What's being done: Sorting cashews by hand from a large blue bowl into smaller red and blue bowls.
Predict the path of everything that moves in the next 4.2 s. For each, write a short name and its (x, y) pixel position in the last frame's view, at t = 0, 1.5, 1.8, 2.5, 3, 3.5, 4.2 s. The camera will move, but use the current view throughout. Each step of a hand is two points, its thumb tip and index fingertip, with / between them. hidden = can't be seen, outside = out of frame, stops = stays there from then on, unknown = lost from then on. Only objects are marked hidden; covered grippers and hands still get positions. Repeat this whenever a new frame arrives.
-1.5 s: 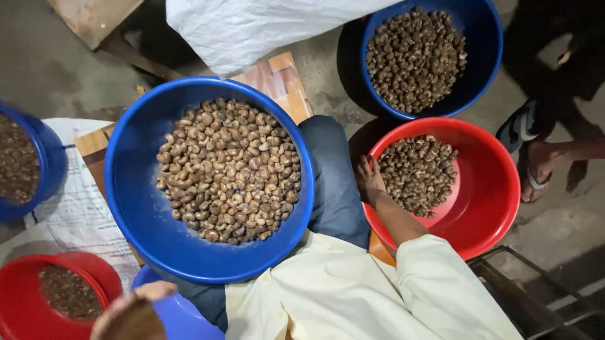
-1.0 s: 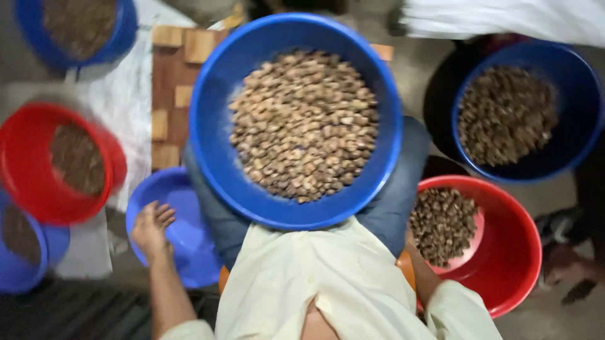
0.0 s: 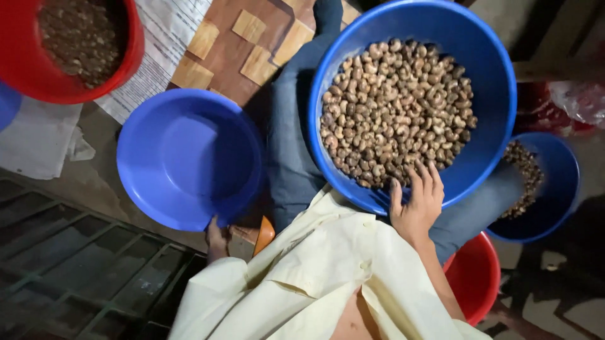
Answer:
light purple-blue plastic basin: (191, 160) (216, 40) (215, 9) (370, 89) (548, 234) (498, 223) (531, 218)
left hand: (219, 211)/(224, 220) (209, 99)/(209, 114) (205, 96)/(196, 101) (254, 175)/(240, 136) (478, 223)/(491, 174) (394, 151)/(396, 137) (381, 143)/(382, 126)
right hand: (395, 182)/(405, 170) (407, 202)/(412, 194) (412, 204)/(418, 197) (540, 288)/(504, 216) (556, 316)/(552, 314) (465, 272)/(462, 279) (536, 236)/(581, 250)

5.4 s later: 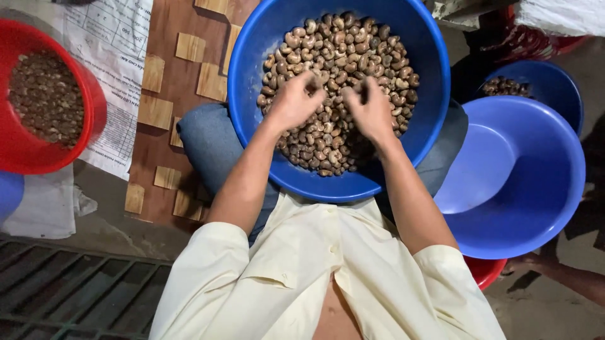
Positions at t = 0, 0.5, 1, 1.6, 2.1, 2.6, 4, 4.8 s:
left hand: (321, 100)/(320, 89) (322, 92)/(322, 98) (320, 112)/(329, 116) (306, 76)/(309, 68) (307, 92)/(307, 80) (309, 72)/(310, 77) (300, 69)/(313, 76) (317, 84)/(318, 80)
right hand: (353, 92)/(355, 93) (363, 83)/(358, 76) (375, 76)/(368, 84) (341, 108)/(348, 104) (377, 66)/(367, 87) (328, 100)/(333, 85) (327, 122)/(337, 114) (323, 96)/(312, 103)

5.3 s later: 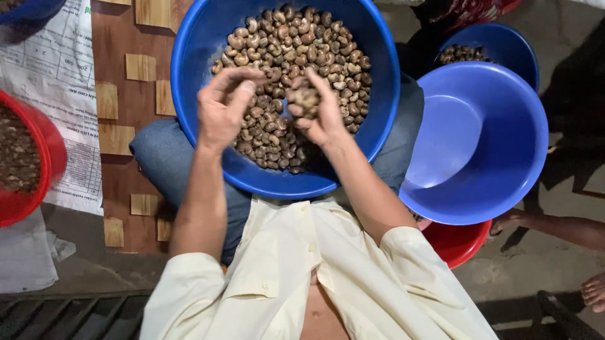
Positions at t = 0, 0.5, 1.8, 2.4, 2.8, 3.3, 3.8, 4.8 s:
handful of cashews: (303, 101) (428, 138) (428, 131) hidden hidden hidden hidden hidden
left hand: (253, 82)/(259, 74) (239, 101)/(238, 95) (254, 92)/(258, 82) (256, 84)/(257, 69) (251, 74)/(245, 74) (182, 50)/(216, 58) (236, 86)/(245, 88) (266, 94)/(252, 95)
right hand: (312, 69)/(296, 85) (445, 123)/(436, 129) (560, 120)/(559, 120) (276, 81)/(271, 64) (290, 74)/(284, 65) (258, 100)/(266, 93) (262, 90)/(262, 90) (286, 93)/(289, 88)

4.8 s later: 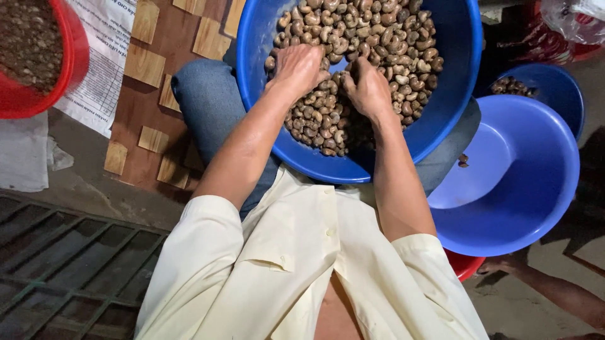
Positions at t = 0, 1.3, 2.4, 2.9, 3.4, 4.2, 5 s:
handful of cashews: hidden hidden hidden hidden hidden (353, 78) (484, 178)
left hand: (324, 72)/(311, 69) (315, 76)/(318, 70) (328, 94)/(335, 95) (342, 46)/(352, 44) (326, 21)/(334, 26) (357, 59)/(369, 48) (347, 46)/(353, 38)
right hand: (348, 79)/(354, 74) (349, 97)/(357, 74) (349, 82)/(360, 76) (380, 48)/(369, 58) (334, 70)/(330, 64) (370, 46)/(348, 34) (508, 170)/(498, 172)

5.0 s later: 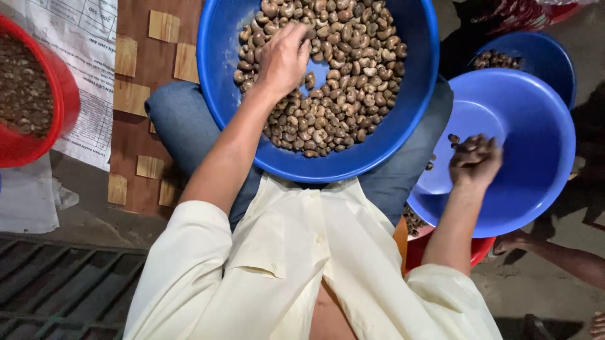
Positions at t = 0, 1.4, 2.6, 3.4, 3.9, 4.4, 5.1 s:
left hand: (308, 43)/(311, 34) (272, 41)/(271, 45) (247, 9)/(267, 16) (275, 45)/(271, 35) (264, 23)/(262, 24) (268, 21)/(272, 31) (275, 56)/(277, 67)
right hand: (498, 139)/(487, 143) (305, 69)/(291, 44) (300, 68)/(306, 47) (323, 36)/(320, 52) (300, 57)/(306, 61) (302, 74)/(306, 55) (304, 77)/(304, 58)

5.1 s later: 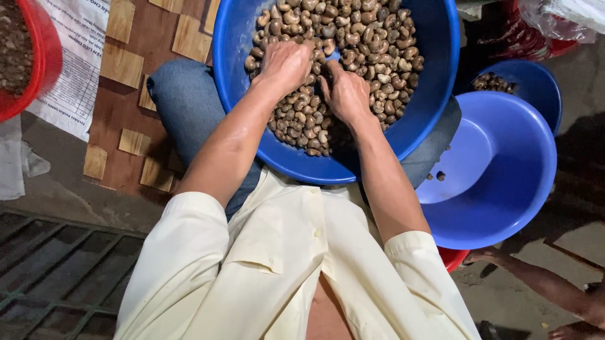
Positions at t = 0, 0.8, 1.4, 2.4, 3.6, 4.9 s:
handful of cashews: hidden hidden hidden (354, 88) (434, 189) hidden
left hand: (299, 56)/(300, 67) (313, 21)/(312, 36) (322, 38)/(311, 49) (308, 61)/(303, 46) (296, 73)/(302, 76) (295, 58)/(285, 52)
right hand: (327, 82)/(330, 63) (336, 51)/(345, 37) (391, 36)/(382, 60) (375, 59)/(359, 73) (449, 185)/(444, 182) (300, 113)/(295, 100)

